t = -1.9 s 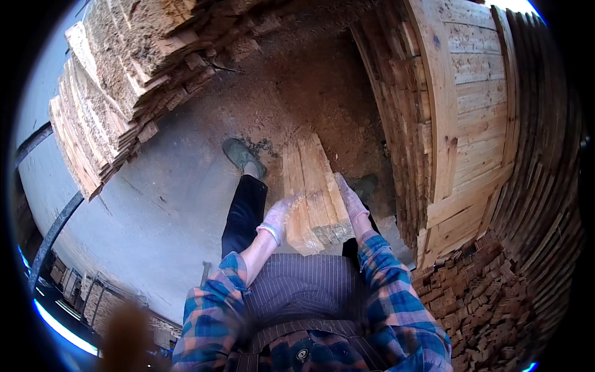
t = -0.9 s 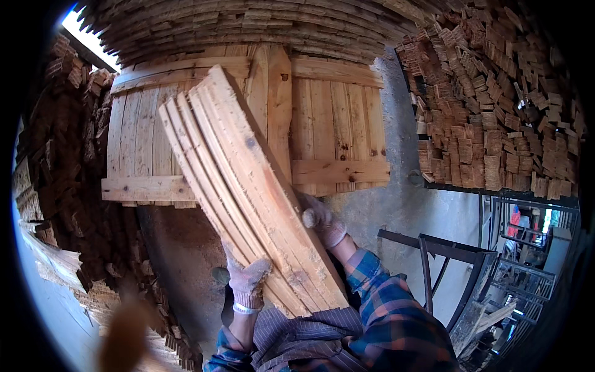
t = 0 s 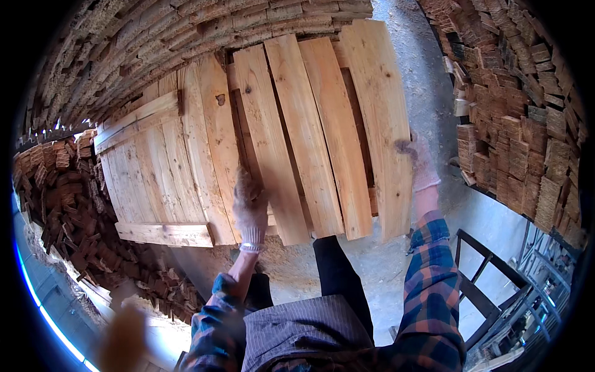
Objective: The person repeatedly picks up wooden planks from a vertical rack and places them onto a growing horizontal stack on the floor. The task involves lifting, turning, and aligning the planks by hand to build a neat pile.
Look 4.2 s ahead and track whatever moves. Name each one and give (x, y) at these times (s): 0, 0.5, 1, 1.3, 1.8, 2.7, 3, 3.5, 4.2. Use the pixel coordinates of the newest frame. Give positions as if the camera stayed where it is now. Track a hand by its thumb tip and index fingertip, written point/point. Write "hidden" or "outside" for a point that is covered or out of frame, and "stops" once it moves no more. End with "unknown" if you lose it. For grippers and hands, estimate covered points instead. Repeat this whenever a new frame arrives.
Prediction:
bundle of pale wooden planks: (316, 138) (295, 144) (299, 134) (299, 133) (291, 141) stops
pale wooden spacer plank: hidden hidden hidden hidden (348, 118) (321, 254) (287, 225) (281, 225) (274, 226)
pale wooden spacer plank: hidden hidden hidden hidden hidden (316, 252) (270, 228) (265, 223) (224, 94)
left hand: (265, 192)/(242, 170) (229, 169)/(206, 155) (227, 171)/(204, 158) unknown
right hand: (402, 146)/(397, 126) (370, 146)/(368, 136) (375, 147)/(401, 117) (372, 129)/(379, 111) (344, 136)/(377, 103) (341, 250)/(349, 239) (321, 248)/(311, 206) (305, 229)/(277, 206) (297, 87)/(259, 66)

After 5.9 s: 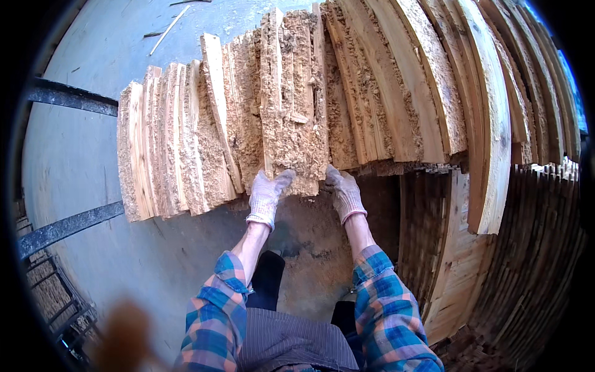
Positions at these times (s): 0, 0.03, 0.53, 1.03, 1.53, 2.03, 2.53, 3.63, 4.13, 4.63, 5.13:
bundle of sawdust-covered planks: (295, 104) (293, 106) (303, 156) (344, 305) (339, 294) (356, 310) (483, 282) (479, 225) (480, 218) (482, 213) (472, 229)
left hand: (281, 176)/(282, 174) (277, 175)/(281, 173) (293, 221)/(294, 211) (337, 339)/(329, 330) (335, 286)/(332, 289) (343, 331)/(326, 307) (462, 307)/(466, 268) (471, 193)/(468, 174) (466, 167)/(459, 160) (469, 164)/(463, 163) (454, 161)/(449, 163)
right hand: (328, 167)/(328, 172) (324, 167)/(326, 172) (343, 199)/(332, 192) (370, 320)/(358, 318) (342, 291)/(334, 287) (354, 321)/(348, 315) (445, 290)/(459, 285) (469, 251)/(463, 249) (472, 230)/(484, 243) (463, 249)/(477, 260) (457, 268)/(466, 270)

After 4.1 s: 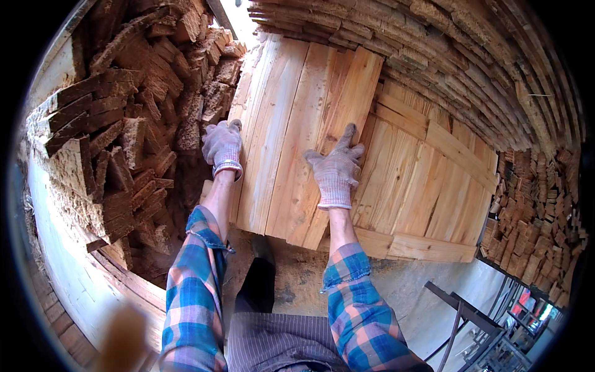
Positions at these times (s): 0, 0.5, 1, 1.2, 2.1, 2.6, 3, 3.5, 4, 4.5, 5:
bundle of sawdust-covered planks: (299, 141) (282, 142) (320, 148) (306, 148) (295, 169) (296, 166) (286, 241) stops
bundle of sawdust-covered planks: (163, 312) (163, 312) (163, 312) (163, 312) (163, 312) (163, 312) (163, 312) (163, 312) (160, 312) (166, 316) (184, 312)
left hand: (237, 122)/(226, 131) (228, 122)/(230, 127) (234, 126)/(238, 133) (219, 126)/(219, 130) (274, 237)/(262, 236) (280, 206)/(282, 220) (267, 301)/(259, 296) (215, 331)/(214, 332) (204, 318)/(206, 323) (221, 325)/(219, 329) (224, 326)/(227, 318)
right hand: (320, 154)/(363, 128) (351, 171)/(392, 144) (385, 177)/(403, 159) (377, 175)/(393, 157) (383, 163)/(398, 139) (391, 156)/(403, 135) (369, 162)/(371, 136) (213, 315)/(202, 298) (198, 311)/(191, 293) (210, 316)/(206, 302) (213, 308)/(214, 294)

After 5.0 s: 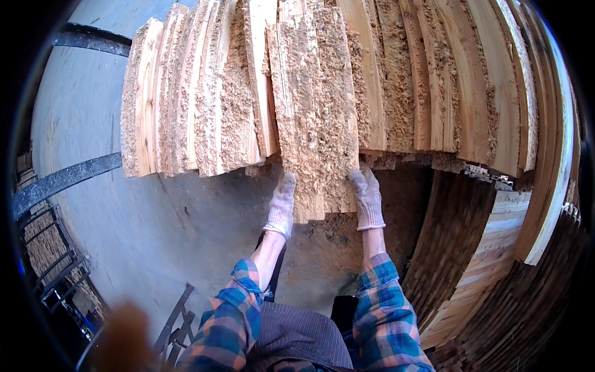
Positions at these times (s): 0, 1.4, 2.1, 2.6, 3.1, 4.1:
bundle of sawdust-covered planks: (316, 116) (367, 304) (342, 287) (385, 310) (457, 335) (451, 328)
left hand: (284, 184)/(283, 177) (336, 310)/(331, 310) (327, 285)/(320, 285) (346, 329)/(344, 310) (454, 309)/(448, 307) (448, 311)/(465, 302)
right hand: (345, 174)/(353, 164) (364, 296)/(355, 292) (334, 291)/(330, 284) (387, 328)/(377, 306) (435, 351)/(439, 341) (420, 347)/(422, 344)

